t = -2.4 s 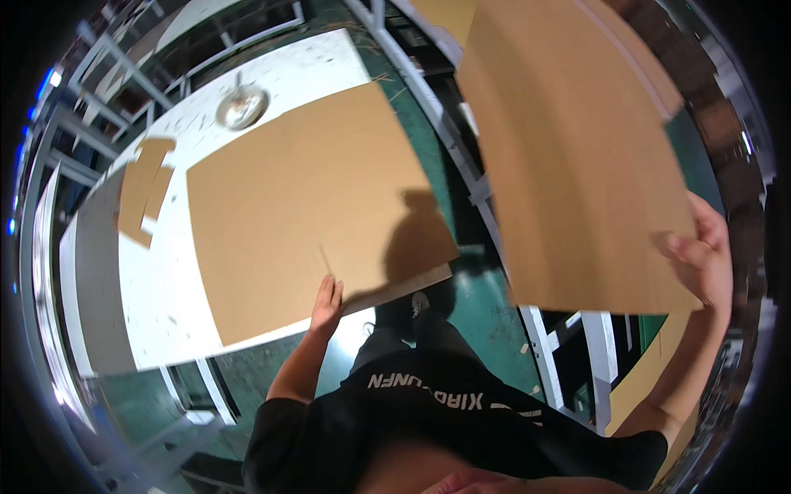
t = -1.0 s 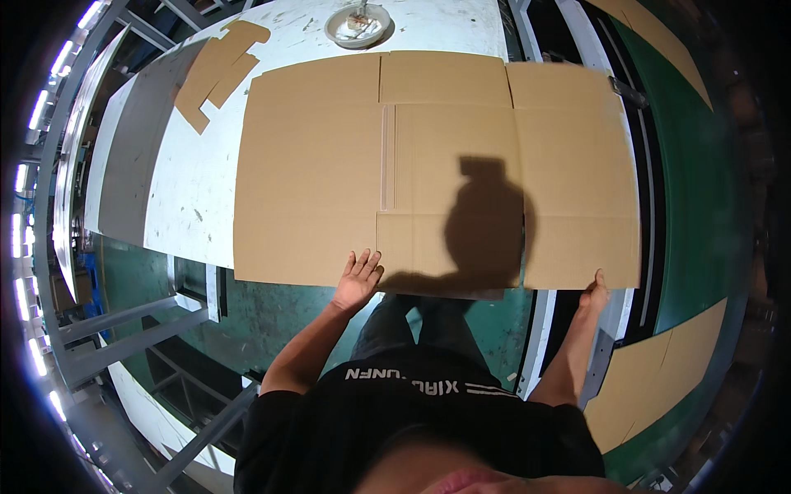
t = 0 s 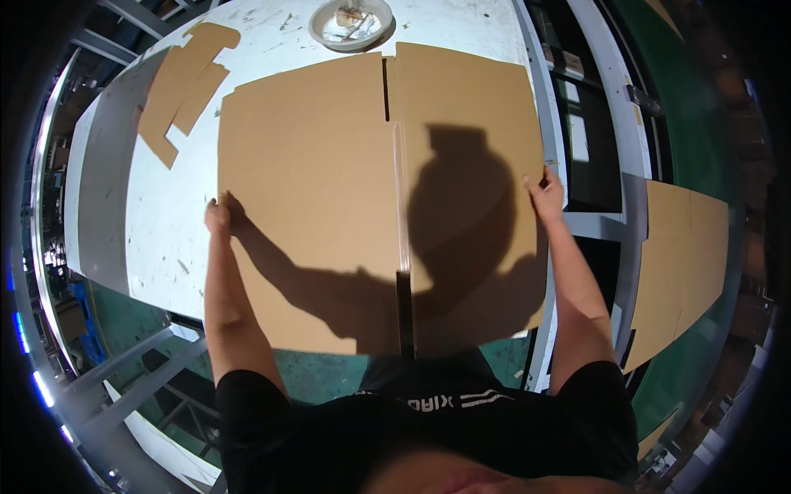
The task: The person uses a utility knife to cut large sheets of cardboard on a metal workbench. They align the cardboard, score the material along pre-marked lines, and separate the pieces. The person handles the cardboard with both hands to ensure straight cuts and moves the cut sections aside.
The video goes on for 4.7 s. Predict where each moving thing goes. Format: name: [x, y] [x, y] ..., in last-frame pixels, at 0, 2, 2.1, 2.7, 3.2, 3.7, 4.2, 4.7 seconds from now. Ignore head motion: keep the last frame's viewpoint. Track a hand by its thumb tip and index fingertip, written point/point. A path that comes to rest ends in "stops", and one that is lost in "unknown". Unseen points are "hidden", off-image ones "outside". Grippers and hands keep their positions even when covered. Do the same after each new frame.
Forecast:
large brown cardboard box blank: [389, 198] [410, 185] [409, 185] [402, 190] [452, 195] [423, 182] stops
large brown cardboard box blank: hidden [664, 366] [664, 366] [664, 366] [664, 366] [641, 370] [694, 361] [581, 265]
left hand: [233, 187]/[223, 196] [416, 336]/[432, 323] [416, 336]/[431, 323] [418, 332]/[429, 311] [402, 311]/[411, 294] [362, 299]/[367, 263] [390, 295]/[396, 283] [419, 302]/[423, 286]
right hand: [530, 185]/[548, 173] [567, 159]/[564, 176] [566, 160]/[562, 178] [554, 196]/[559, 212] [572, 264]/[582, 258] [576, 449]/[588, 448] [681, 407]/[684, 402] outside/[665, 450]

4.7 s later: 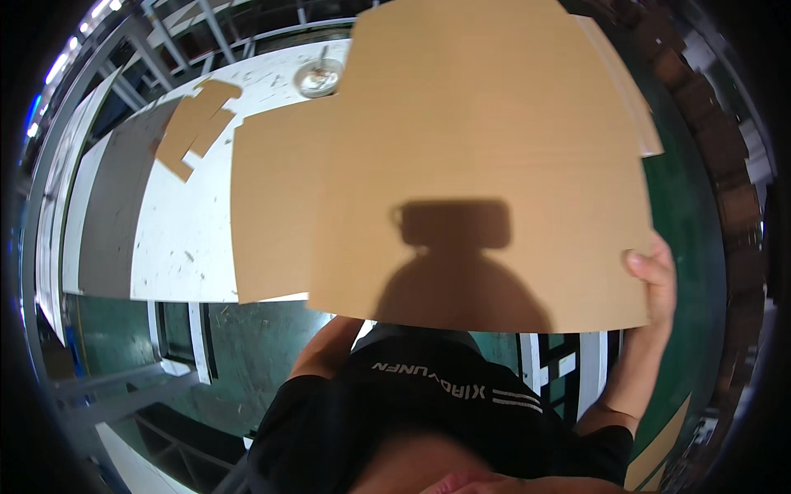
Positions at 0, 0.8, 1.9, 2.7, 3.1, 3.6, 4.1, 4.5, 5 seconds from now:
large brown cardboard box blank: [482, 173] [373, 191] [352, 198] [361, 193] [363, 220] [359, 217] [378, 193] [367, 187] [367, 187]
large brown cardboard box blank: hidden hidden hidden [609, 203] [609, 203] [609, 203] [609, 203] [623, 169] [620, 153]
left hand: [384, 273]/[384, 258] [382, 294]/[382, 273] [290, 256]/[268, 244] [225, 184]/[224, 207] [264, 208]/[252, 200] [398, 293]/[394, 263] [388, 293]/[385, 268] [377, 280]/[377, 266] [392, 282]/[393, 260]
right hand: [626, 255]/[613, 217] [442, 234]/[448, 224] [425, 252]/[432, 221] [461, 139]/[468, 145] [457, 139]/[470, 142] [452, 144]/[468, 135] [477, 164]/[495, 149] [590, 232]/[597, 225] [709, 176]/[695, 141]

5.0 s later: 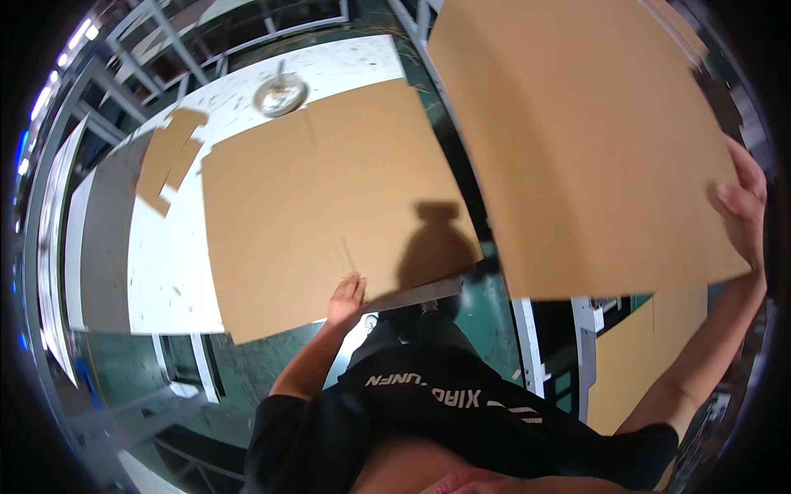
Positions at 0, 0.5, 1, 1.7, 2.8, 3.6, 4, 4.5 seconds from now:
large brown cardboard box blank: [593, 154] [278, 249] [342, 208] [330, 212] [327, 189] [324, 210] [338, 201] [347, 195]
large brown cardboard box blank: hidden hidden hidden hidden [571, 147] [571, 147] [571, 147] [578, 87]
left hand: [365, 302]/[363, 280] [371, 311]/[369, 293] [372, 308]/[371, 293] [370, 312]/[371, 306] [195, 224]/[202, 239] [377, 311]/[372, 286] [371, 301]/[369, 289] [350, 307]/[351, 302]
right hand: [714, 186]/[693, 134] [368, 269]/[363, 245] [423, 241]/[430, 226] [419, 287]/[407, 266] [428, 128]/[434, 132] [426, 165]/[448, 152] [449, 212]/[469, 192] [545, 147]/[548, 142]

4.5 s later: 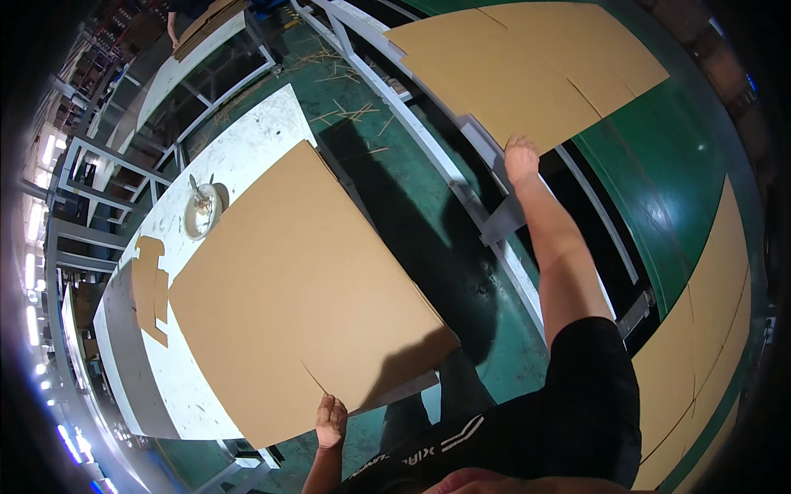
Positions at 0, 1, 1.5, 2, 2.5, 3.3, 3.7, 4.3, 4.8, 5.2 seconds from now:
large brown cardboard box blank: [525, 68] [193, 471] [291, 299] [292, 294] [272, 341] [285, 319] [303, 306] [306, 304] [312, 321] [310, 300]
left hand: [339, 407]/[338, 402] [350, 392]/[341, 378] [349, 396]/[344, 387] [349, 402]/[346, 394] [357, 421]/[357, 415] [307, 389]/[296, 378] [198, 341]/[199, 353] [193, 348]/[204, 359] [353, 412]/[340, 388] [349, 395]/[340, 384]
right hand: [516, 152]/[519, 143] [162, 430]/[163, 411] [370, 315]/[388, 311] [459, 265]/[455, 262] [455, 338]/[452, 326] [367, 372]/[351, 348] [357, 209]/[368, 197] [354, 199]/[371, 191] [338, 263]/[349, 228] [358, 342]/[349, 320]

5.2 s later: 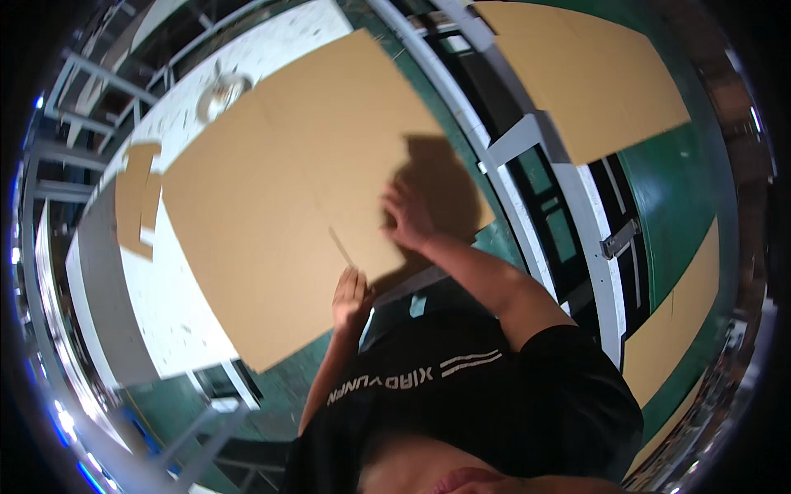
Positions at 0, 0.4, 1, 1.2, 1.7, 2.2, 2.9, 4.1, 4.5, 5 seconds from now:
large brown cardboard box blank: [321, 198] [302, 196] [302, 196] [302, 196] [302, 196] hidden hidden hidden hidden hidden
large brown cardboard box blank: [593, 77] [567, 28] [544, 13] [506, 39] [473, 5] [311, 230] [359, 190] [309, 212] [303, 201] [306, 194]
left hand: [370, 289]/[363, 274] [355, 303]/[352, 291] [352, 311]/[345, 296] [340, 303]/[340, 292] [364, 297]/[359, 284] [374, 313]/[373, 311] [370, 302]/[370, 293] [380, 296]/[370, 279] [368, 294]/[360, 275] [184, 279]/[197, 284]
right hand: [386, 227]/[383, 201] [549, 106]/[552, 86] [638, 50]/[634, 49] [564, 88]/[563, 93] [564, 37]/[561, 35] [341, 329]/[329, 320] [456, 262]/[450, 258] [413, 268]/[391, 253] [429, 157]/[441, 132] [400, 90]/[405, 86]

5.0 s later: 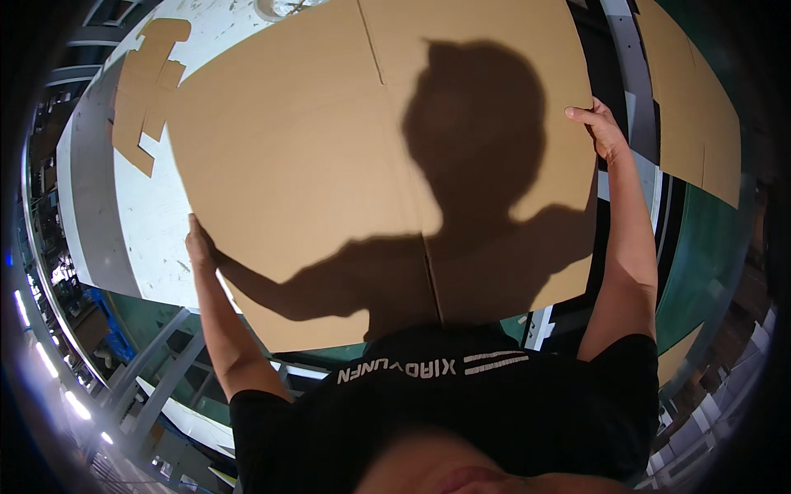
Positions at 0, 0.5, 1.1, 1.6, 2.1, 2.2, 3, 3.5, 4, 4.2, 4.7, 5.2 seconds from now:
large brown cardboard box blank: [389, 161] [388, 165] [388, 174] [395, 156] [398, 146] [398, 146] [398, 146] hidden hidden hidden hidden hidden
large brown cardboard box blank: [688, 105] [688, 105] [688, 105] [688, 105] [684, 107] [690, 110] [651, 106] [481, 124] [437, 168] [444, 165] [446, 129] [388, 170]
left hand: [193, 214]/[207, 216] [194, 206]/[209, 219] [428, 316]/[425, 292] [425, 301]/[424, 283] [406, 314]/[406, 303] [403, 312]/[405, 302] [398, 309]/[398, 298] [427, 299]/[422, 283] [406, 316]/[405, 306] [397, 345]/[397, 333] [427, 312]/[429, 298] [431, 310]/[428, 295]
right hand: [565, 106]/[566, 99] [552, 88]/[568, 99] [448, 218]/[482, 176] [480, 240]/[505, 219] [656, 160]/[665, 147] [664, 163]/[672, 151] [681, 193]/[679, 189] [562, 291]/[565, 276] [397, 300]/[379, 307] [400, 300]/[390, 312] [644, 229]/[642, 226] [471, 327]/[464, 316]

